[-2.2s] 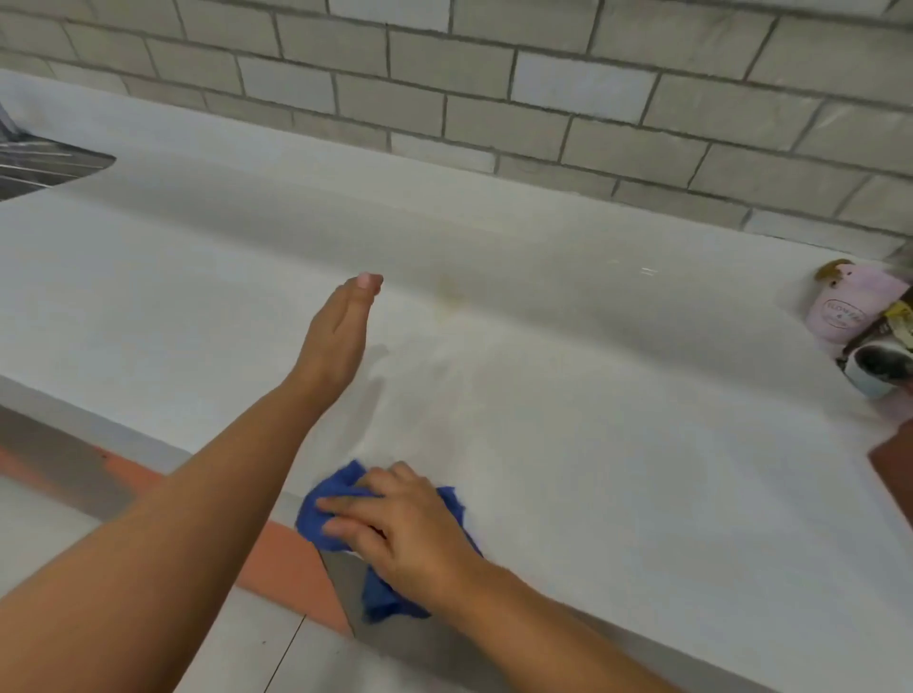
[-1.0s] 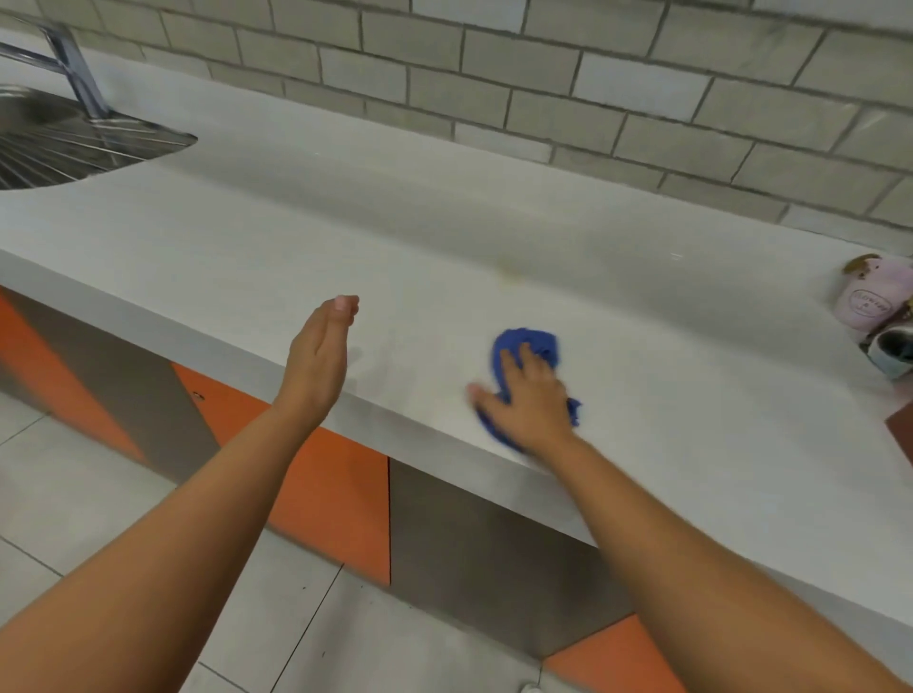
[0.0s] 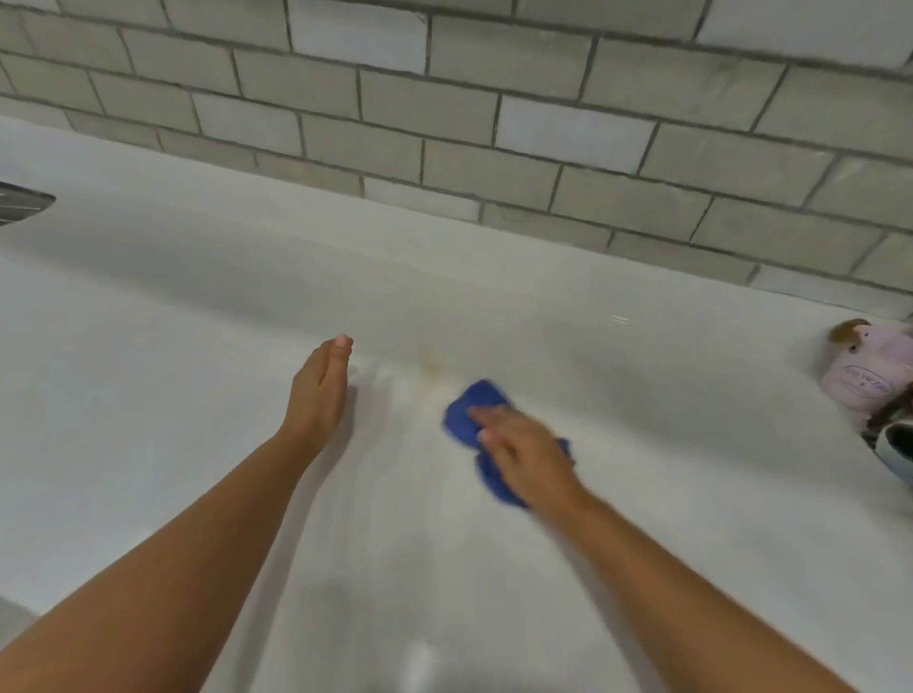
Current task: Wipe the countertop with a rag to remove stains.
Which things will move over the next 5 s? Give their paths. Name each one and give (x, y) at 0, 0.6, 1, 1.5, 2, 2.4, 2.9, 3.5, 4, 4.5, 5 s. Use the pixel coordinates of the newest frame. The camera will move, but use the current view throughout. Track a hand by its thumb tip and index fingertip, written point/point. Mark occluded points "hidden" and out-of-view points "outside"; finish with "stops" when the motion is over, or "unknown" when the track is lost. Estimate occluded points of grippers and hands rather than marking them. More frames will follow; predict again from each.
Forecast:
blue rag: (492, 433) (427, 396) (418, 357) (548, 319) (441, 322) (481, 358) (193, 559) (140, 491) (247, 440) (58, 602) (239, 658)
left hand: (338, 337)/(357, 343) (333, 328)/(348, 332) (326, 325)/(344, 327) (326, 327)/(343, 326) (327, 325)/(343, 325) (311, 323)/(334, 322) (63, 387)/(99, 379) outside/(4, 392) outside (43, 538)/(75, 485) outside/(279, 546)
right hand: (478, 427)/(472, 414) (419, 390)/(413, 384) (404, 355)/(397, 339) (539, 301)/(545, 318) (433, 316)/(428, 306) (469, 345)/(463, 337) (167, 569)/(168, 555) (121, 490)/(133, 475) (182, 435)/(225, 395) (68, 550)/(76, 479) (490, 621)/(530, 549)

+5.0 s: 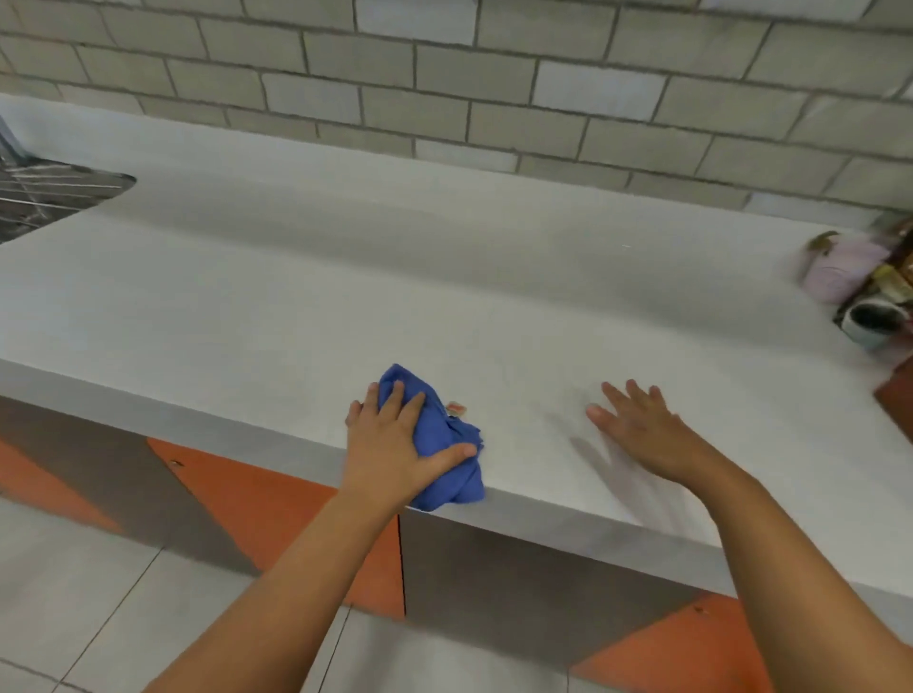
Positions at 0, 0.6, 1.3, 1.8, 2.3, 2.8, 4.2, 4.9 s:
blue rag: (431, 436) (532, 448) (587, 488) (464, 477) (318, 378) (241, 357) (521, 334) (485, 220)
left hand: (481, 451)/(427, 390) (575, 421)/(513, 382) (673, 503)/(578, 407) (523, 510)/(459, 416) (325, 367)/(312, 326) (258, 355)/(230, 338) (529, 343)/(525, 330) (509, 220)/(491, 232)
right hand: (585, 406)/(599, 379) (803, 485)/(803, 460) (820, 473)/(805, 461) (686, 448)/(684, 438) (515, 391)/(521, 376) (387, 358)/(408, 334) (587, 286)/(594, 302) (586, 289)/(620, 287)

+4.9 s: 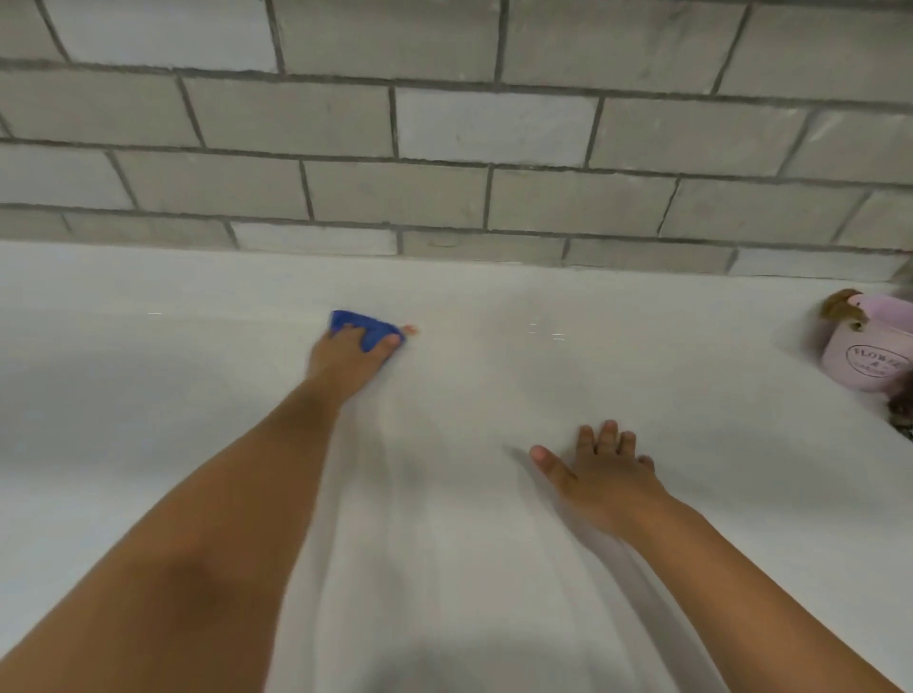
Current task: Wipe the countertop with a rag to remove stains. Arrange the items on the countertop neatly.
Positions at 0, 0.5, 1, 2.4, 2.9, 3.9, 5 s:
blue rag: (365, 332) (381, 346) (680, 497) outside outside outside hidden
left hand: (400, 331)/(380, 343) (408, 340)/(383, 360) (698, 544)/(669, 471) unknown
right hand: (536, 449)/(587, 421) (691, 424)/(722, 412) (736, 405)/(736, 402) outside outside outside unknown

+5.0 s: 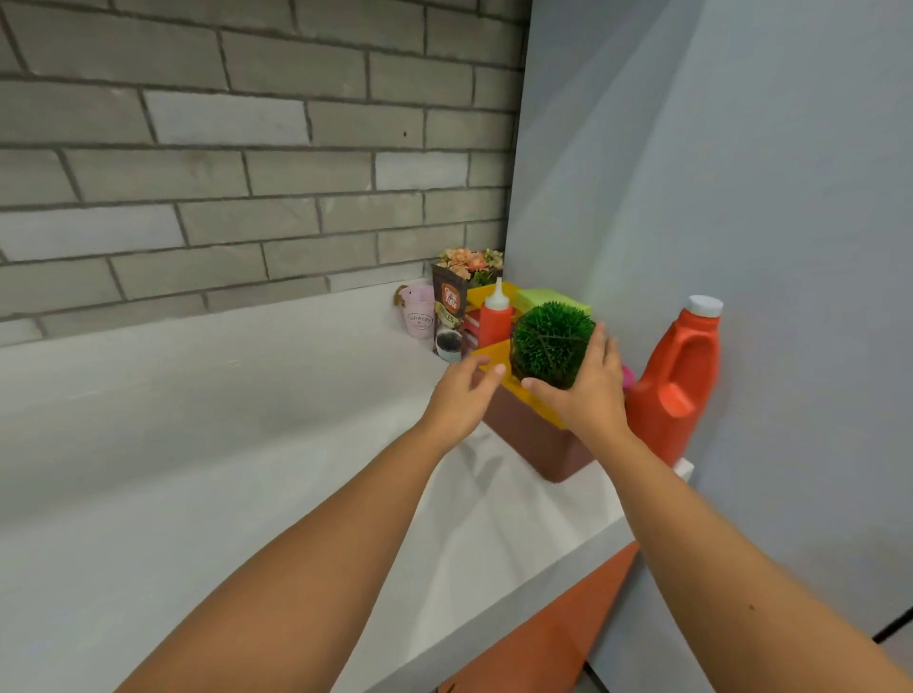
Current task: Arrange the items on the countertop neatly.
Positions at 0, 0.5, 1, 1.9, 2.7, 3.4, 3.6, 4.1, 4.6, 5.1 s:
green plant in wire pot: (552, 346) (555, 346) (497, 328) outside outside outside outside outside outside outside
left hand: (501, 364)/(493, 355) (524, 342)/(512, 328) (464, 332)/(459, 315) outside outside outside outside outside outside outside
right hand: (524, 378)/(602, 321) (529, 362)/(594, 329) (476, 353)/(529, 304) outside outside outside outside outside outside outside

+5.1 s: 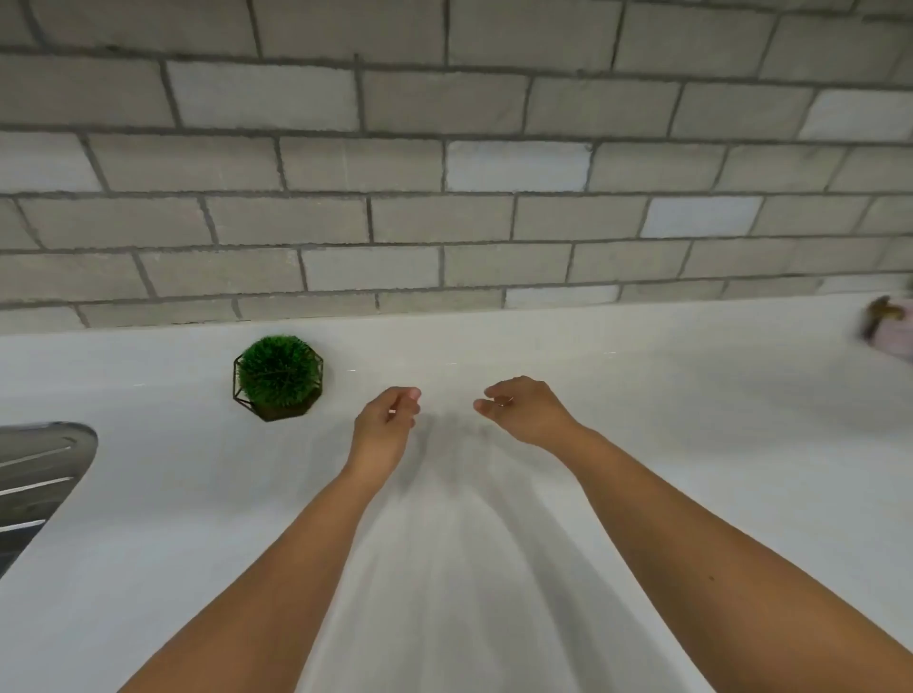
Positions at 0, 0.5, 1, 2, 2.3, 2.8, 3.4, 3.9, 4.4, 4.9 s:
orange jug with white cap: hidden outside outside outside outside outside outside outside (612, 408) (472, 381)
left hand: (413, 390)/(422, 395) (791, 446)/(796, 460) outside outside outside outside outside outside (635, 371)/(625, 354) (487, 354)/(477, 339)
right hand: (474, 400)/(485, 393) (874, 502)/(858, 484) outside outside outside outside outside outside (630, 472)/(610, 398) (476, 436)/(477, 360)

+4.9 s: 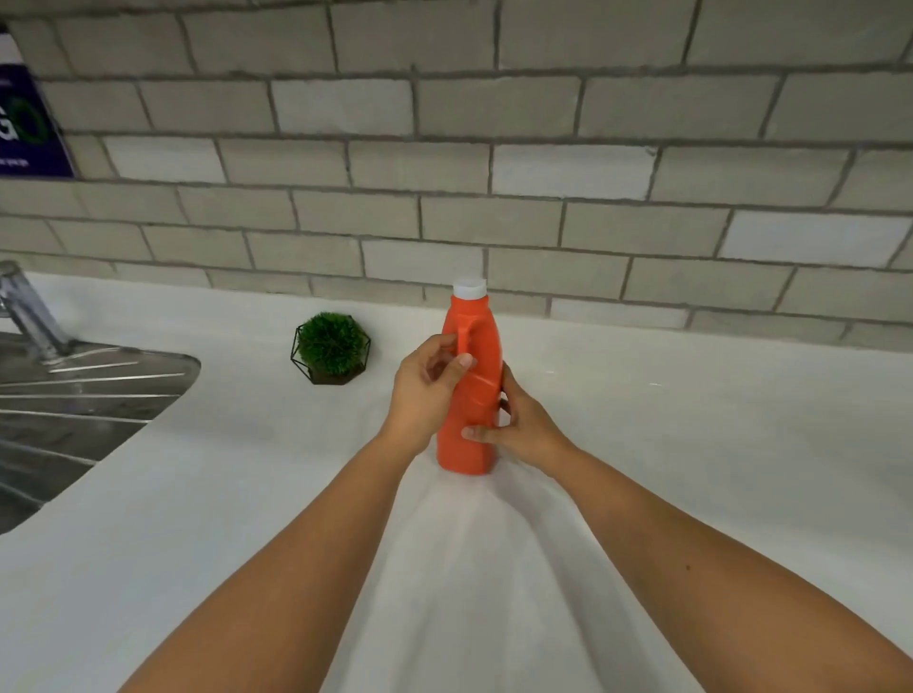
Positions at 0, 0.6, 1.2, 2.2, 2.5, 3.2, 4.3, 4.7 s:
orange jug with white cap: (471, 380) (409, 337) (399, 315) (399, 308) (399, 308) hidden hidden hidden
left hand: (473, 354)/(471, 339) (385, 352)/(385, 345) (373, 328)/(399, 333) (409, 338)/(410, 331) (503, 344)/(504, 344) outside outside outside
right hand: (459, 434)/(486, 363) (405, 378)/(437, 333) (402, 315)/(424, 311) (443, 330)/(453, 331) (536, 366)/(535, 374) outside unknown

